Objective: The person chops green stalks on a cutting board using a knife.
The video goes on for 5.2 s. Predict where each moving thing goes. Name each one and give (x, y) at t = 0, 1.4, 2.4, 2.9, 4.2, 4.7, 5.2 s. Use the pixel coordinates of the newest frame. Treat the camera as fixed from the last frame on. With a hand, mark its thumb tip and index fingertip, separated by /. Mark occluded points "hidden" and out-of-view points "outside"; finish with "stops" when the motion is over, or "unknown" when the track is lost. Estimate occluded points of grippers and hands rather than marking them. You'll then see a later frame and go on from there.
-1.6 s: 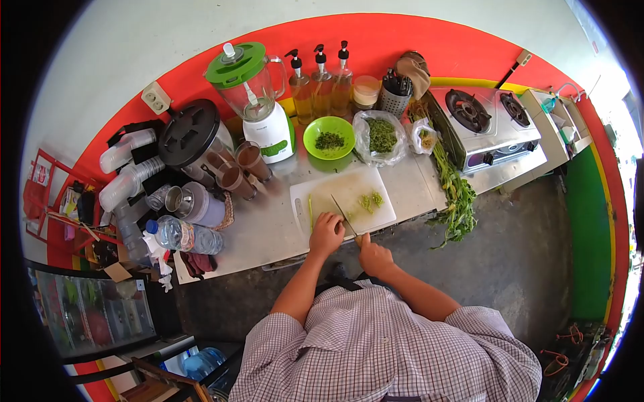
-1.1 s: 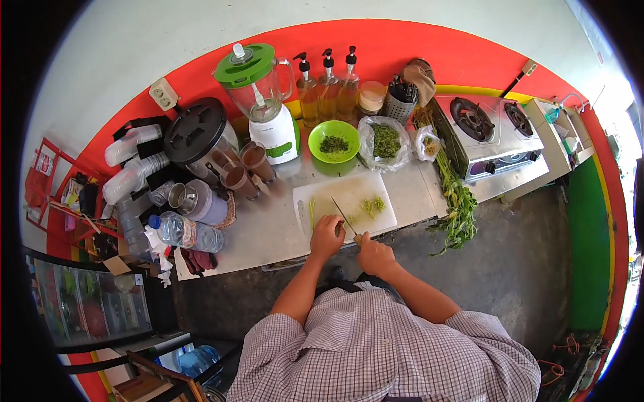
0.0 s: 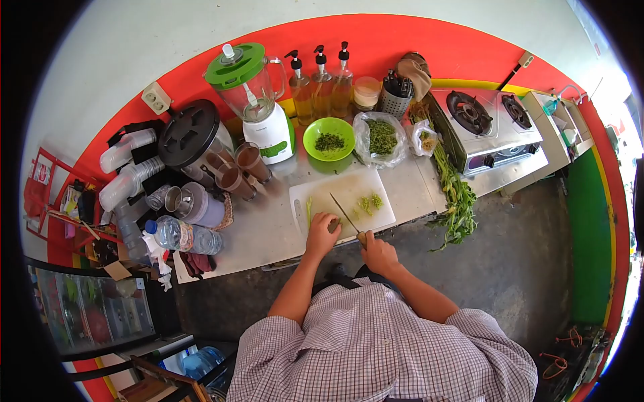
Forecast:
kitchen knife: (347, 217) (344, 218) (341, 216) (339, 216) (367, 212) (348, 224) (345, 225)
green stalk piece: (339, 221) hidden hidden hidden (340, 219) (322, 236) (311, 241)
left hand: (339, 225)/(337, 220) (339, 224)/(338, 219) (339, 223)/(337, 221) (338, 222)/(337, 219) (336, 229)/(338, 222) (319, 244)/(318, 237) (313, 247)/(313, 242)
right hand: (363, 250)/(370, 239) (362, 253)/(368, 239) (357, 251)/(364, 238) (354, 254)/(362, 237) (382, 242)/(389, 231) (368, 248)/(372, 237) (367, 250)/(371, 238)

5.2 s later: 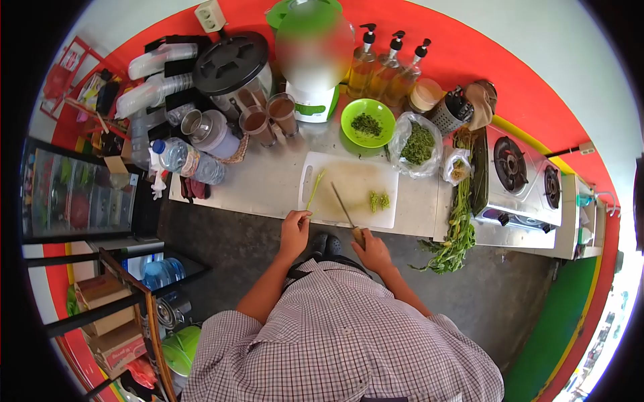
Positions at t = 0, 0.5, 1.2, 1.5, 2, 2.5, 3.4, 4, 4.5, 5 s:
kitchen knife: (346, 211) (376, 207) (368, 208) (367, 213) (363, 207) (364, 207) (360, 206) stops
green stalk piece: (307, 213) (292, 219) (343, 209) (356, 210) (360, 210) (359, 210) (357, 210) (356, 210) hidden hidden
left hand: (307, 219)/(309, 215) (287, 223)/(288, 218) (336, 210)/(341, 208) (350, 214)/(356, 210) stops
right hand: (354, 244)/(363, 234) (372, 237)/(382, 233) (370, 237)/(379, 231) (372, 243)/(381, 237) (360, 241)/(374, 233) (360, 244)/(374, 234) (357, 242)/(369, 232) stops

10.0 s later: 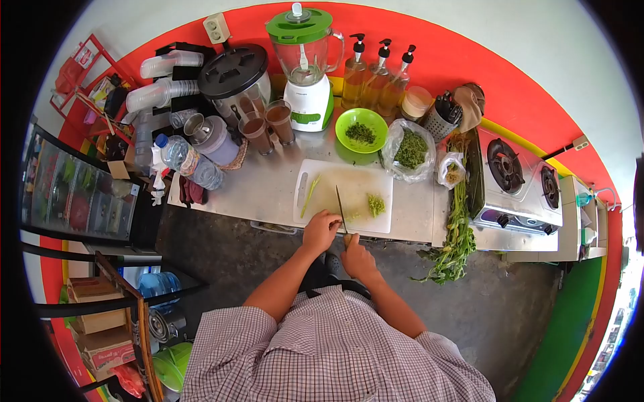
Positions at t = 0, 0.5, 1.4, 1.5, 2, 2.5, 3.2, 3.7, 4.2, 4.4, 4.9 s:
kitchen knife: (342, 214) (341, 215) (350, 209) (345, 214) (366, 213) (366, 207) (363, 213) (364, 219) (364, 215) (357, 216) (356, 203)
long thin green stalk: (309, 197) (309, 197) (309, 197) (309, 197) (309, 197) (309, 194) (305, 201) (303, 206) (300, 210) stops
short green stalk: hidden hidden hidden hidden hidden (318, 183) (318, 183) (323, 187) (350, 211) stops
left hand: (339, 224)/(338, 221) (339, 224)/(338, 221) (335, 225)/(334, 222) (333, 226)/(333, 223) (331, 227)/(330, 225) (304, 208)/(301, 207) (296, 218)/(295, 214) (320, 194)/(323, 186) (345, 211)/(349, 208) stops
right hand: (344, 254)/(357, 240) (343, 256)/(357, 241) (347, 248)/(362, 235) (344, 253)/(358, 241) (369, 246)/(380, 244) (372, 240)/(382, 239) (363, 244)/(371, 244) (366, 252)/(378, 249) (362, 252)/(374, 243) (355, 257)/(368, 246) (359, 243)/(371, 228)

